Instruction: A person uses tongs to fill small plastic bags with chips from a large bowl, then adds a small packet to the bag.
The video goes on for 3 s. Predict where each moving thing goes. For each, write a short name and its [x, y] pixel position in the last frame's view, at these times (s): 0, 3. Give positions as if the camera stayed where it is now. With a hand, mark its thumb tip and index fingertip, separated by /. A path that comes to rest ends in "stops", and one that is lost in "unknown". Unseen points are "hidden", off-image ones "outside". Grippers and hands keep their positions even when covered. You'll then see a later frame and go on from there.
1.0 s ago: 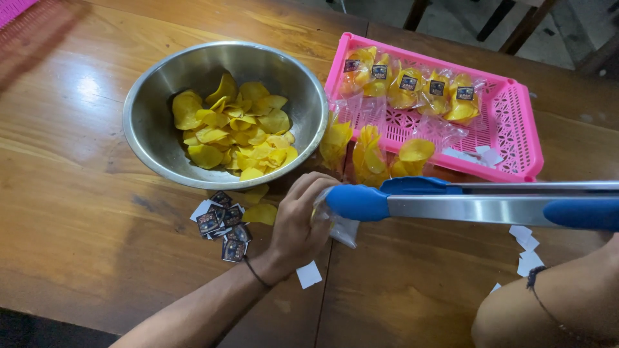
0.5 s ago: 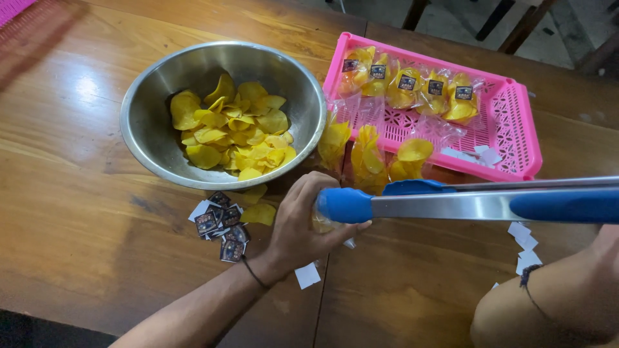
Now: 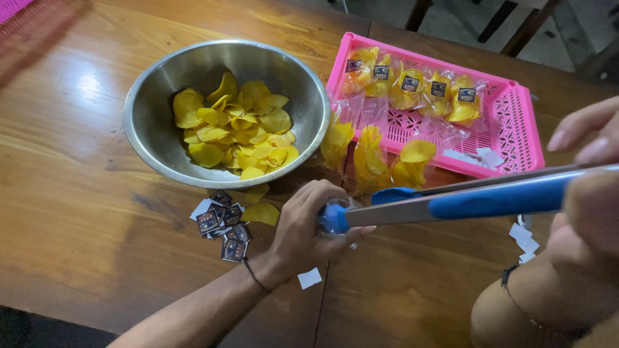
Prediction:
blue-tipped metal tongs: [484, 198] [424, 108]
left hand: [371, 231]/[345, 204] [353, 235]/[354, 187]
right hand: [562, 187]/[557, 201] [523, 112]/[515, 79]

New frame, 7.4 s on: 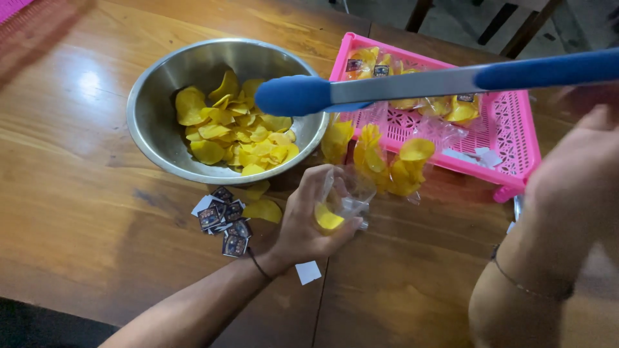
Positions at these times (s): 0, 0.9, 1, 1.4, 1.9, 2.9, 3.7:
blue-tipped metal tongs: hidden [376, 97] [385, 93] [336, 115] [395, 90] [420, 82] [407, 85]

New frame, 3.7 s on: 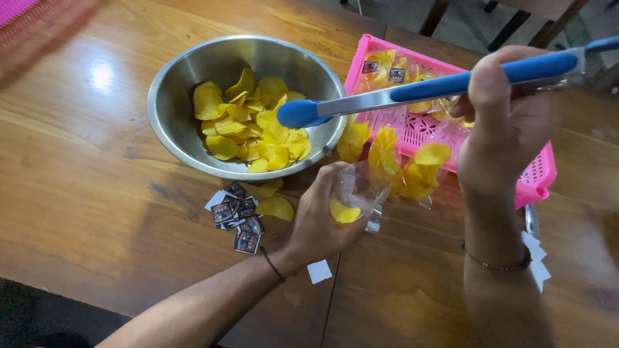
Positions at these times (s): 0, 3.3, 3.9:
blue-tipped metal tongs: [435, 91] [472, 86] [360, 121]
right hand: [483, 67]/[481, 72] [584, 51]/[562, 71] [375, 108]/[386, 104]

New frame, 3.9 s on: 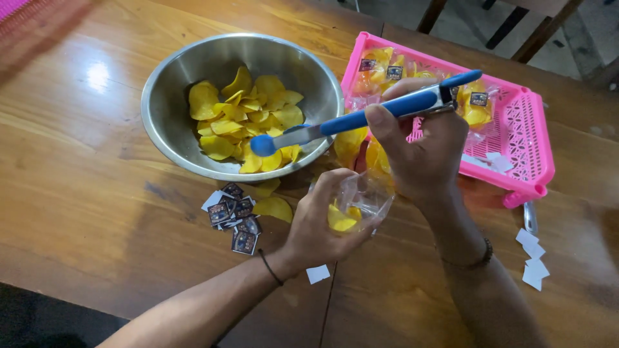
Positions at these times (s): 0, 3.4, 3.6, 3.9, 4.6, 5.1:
blue-tipped metal tongs: [358, 119] hidden [470, 83] [350, 89] [350, 87] [350, 101]
small clear plastic bag: [358, 204] [350, 197] [353, 204] [336, 205] [358, 202] [360, 205]
left hand: [377, 224]/[354, 175] [370, 207]/[354, 170] [368, 207]/[365, 182] [324, 169]/[358, 143] [369, 208]/[374, 177] [378, 230]/[371, 181]

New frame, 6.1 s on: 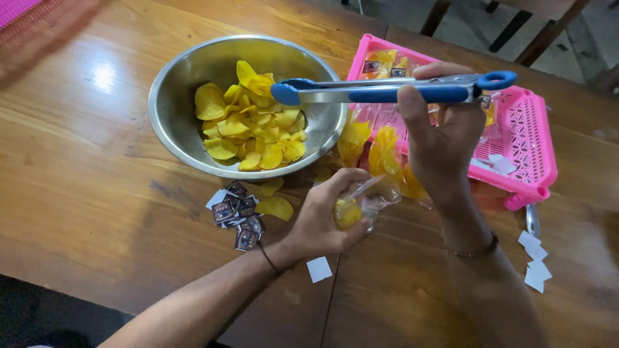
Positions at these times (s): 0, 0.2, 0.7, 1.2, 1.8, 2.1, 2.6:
blue-tipped metal tongs: [382, 92] [418, 83] [385, 95] [389, 91] [498, 66] [426, 82] [408, 93]
small clear plastic bag: [363, 203] [357, 196] [358, 197] [359, 198] [351, 193] [357, 195] [355, 196]
left hand: [372, 219]/[371, 181] [370, 210]/[366, 174] [372, 213]/[368, 174] [372, 214]/[367, 170] [375, 207]/[357, 165] [379, 211]/[360, 168] [374, 212]/[358, 168]
right hand: [406, 91]/[421, 76] [457, 71]/[465, 68] [425, 82]/[435, 77] [416, 79]/[421, 77] outside/[589, 93] [497, 59]/[496, 67] [443, 73]/[447, 78]

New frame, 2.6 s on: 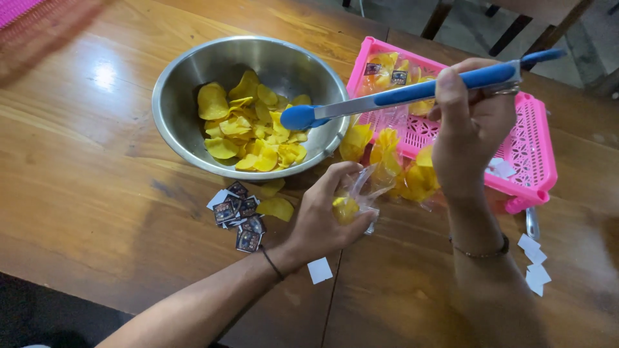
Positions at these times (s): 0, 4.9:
blue-tipped metal tongs: [411, 95] [511, 187]
small clear plastic bag: [357, 196] [350, 208]
left hand: [376, 213]/[360, 168] [378, 219]/[368, 183]
right hand: [447, 75]/[450, 80] outside

